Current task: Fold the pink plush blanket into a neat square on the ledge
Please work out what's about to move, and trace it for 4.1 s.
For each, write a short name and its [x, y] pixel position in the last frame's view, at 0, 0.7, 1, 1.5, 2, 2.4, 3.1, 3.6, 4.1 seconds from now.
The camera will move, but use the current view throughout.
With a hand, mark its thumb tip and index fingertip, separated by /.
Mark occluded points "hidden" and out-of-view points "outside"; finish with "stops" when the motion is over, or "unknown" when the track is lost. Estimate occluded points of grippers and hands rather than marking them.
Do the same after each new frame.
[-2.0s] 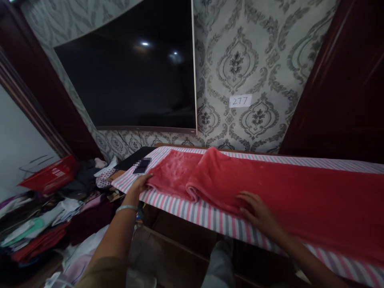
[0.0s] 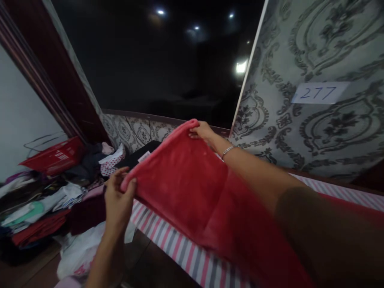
pink plush blanket: [264, 240] [336, 254] outside outside outside outside outside outside outside
left hand: [137, 179]/[130, 169] [238, 233]/[254, 215] [261, 265]/[279, 250] [274, 268]/[292, 255] [264, 270]/[284, 259] [269, 271]/[285, 260] outside/[302, 280] [279, 242]/[278, 233] [264, 220]/[264, 221]
right hand: [189, 131]/[188, 127] [249, 149]/[249, 144] [264, 171]/[260, 171] [260, 170]/[267, 159] [261, 179]/[266, 163] [261, 180]/[268, 165] [253, 201]/[257, 185] [272, 195]/[266, 183] [298, 222]/[285, 216]

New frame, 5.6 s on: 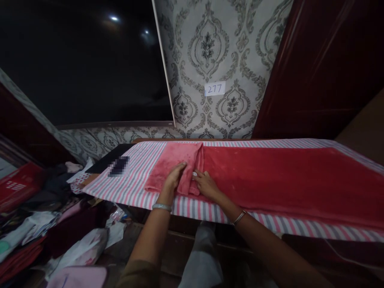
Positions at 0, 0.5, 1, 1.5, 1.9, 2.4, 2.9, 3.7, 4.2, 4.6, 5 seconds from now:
left hand: [186, 165]/[188, 166] [201, 176]/[198, 165] [198, 160]/[200, 156] [203, 151]/[202, 146] [203, 152]/[203, 147] [200, 161]/[200, 154] [198, 171]/[196, 162] stops
right hand: [199, 182]/[189, 178] [207, 176]/[203, 171] [197, 184]/[194, 185] [197, 185]/[196, 187] [196, 185]/[196, 188] [198, 182]/[196, 186] [218, 182]/[217, 170] [223, 157]/[222, 153] [231, 151]/[233, 146] [237, 157]/[236, 148] [225, 185]/[221, 173]

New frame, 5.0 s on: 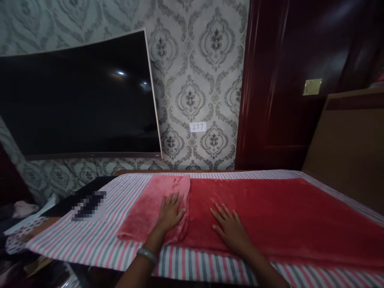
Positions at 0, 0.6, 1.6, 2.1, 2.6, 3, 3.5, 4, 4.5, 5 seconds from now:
pink plush blanket: [237, 208] [243, 216] [223, 211] [218, 205] [222, 212] [228, 214] [235, 216] [241, 215] stops
left hand: [183, 210]/[183, 198] [142, 208]/[139, 204] [141, 191]/[144, 197] unknown
right hand: [215, 225]/[210, 210] [217, 226]/[212, 211] [160, 230]/[157, 206] [149, 217]/[150, 195] [129, 242]/[136, 216] [160, 237]/[162, 216] [203, 231]/[198, 221] [219, 233]/[214, 225] stops

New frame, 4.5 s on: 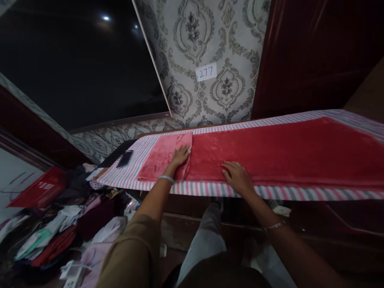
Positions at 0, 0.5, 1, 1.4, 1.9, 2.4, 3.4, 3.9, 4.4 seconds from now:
pink plush blanket: [246, 154] [246, 155] [246, 155] [239, 151] stops
left hand: [190, 152]/[190, 147] [183, 172]/[184, 170] [181, 169]/[180, 170] [181, 161]/[181, 162] [191, 153]/[189, 145] [192, 152]/[189, 145] [192, 154]/[189, 146] [197, 147]/[193, 142] [228, 147]/[226, 139]
right hand: [224, 169]/[219, 165] [224, 170]/[219, 165] [224, 170]/[219, 165] [223, 169]/[218, 164] [228, 160]/[222, 154] [265, 155]/[267, 145] [266, 156]/[267, 146] [263, 146]/[264, 137] [258, 143]/[255, 136]

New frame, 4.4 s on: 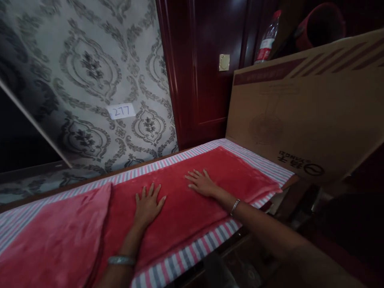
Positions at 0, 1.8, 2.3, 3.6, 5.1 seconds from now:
pink plush blanket: [171, 198] hidden [141, 228] [120, 243] [125, 233]
left hand: [163, 198]/[160, 186] [158, 192]/[158, 188] [164, 184]/[159, 181] unknown

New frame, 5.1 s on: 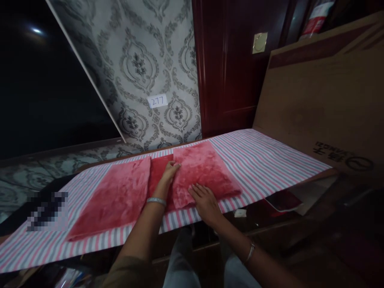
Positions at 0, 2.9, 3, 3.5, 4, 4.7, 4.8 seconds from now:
right hand: [198, 199]/[187, 190] [233, 188]/[234, 183] [234, 188]/[234, 183] [240, 192]/[237, 187] stops

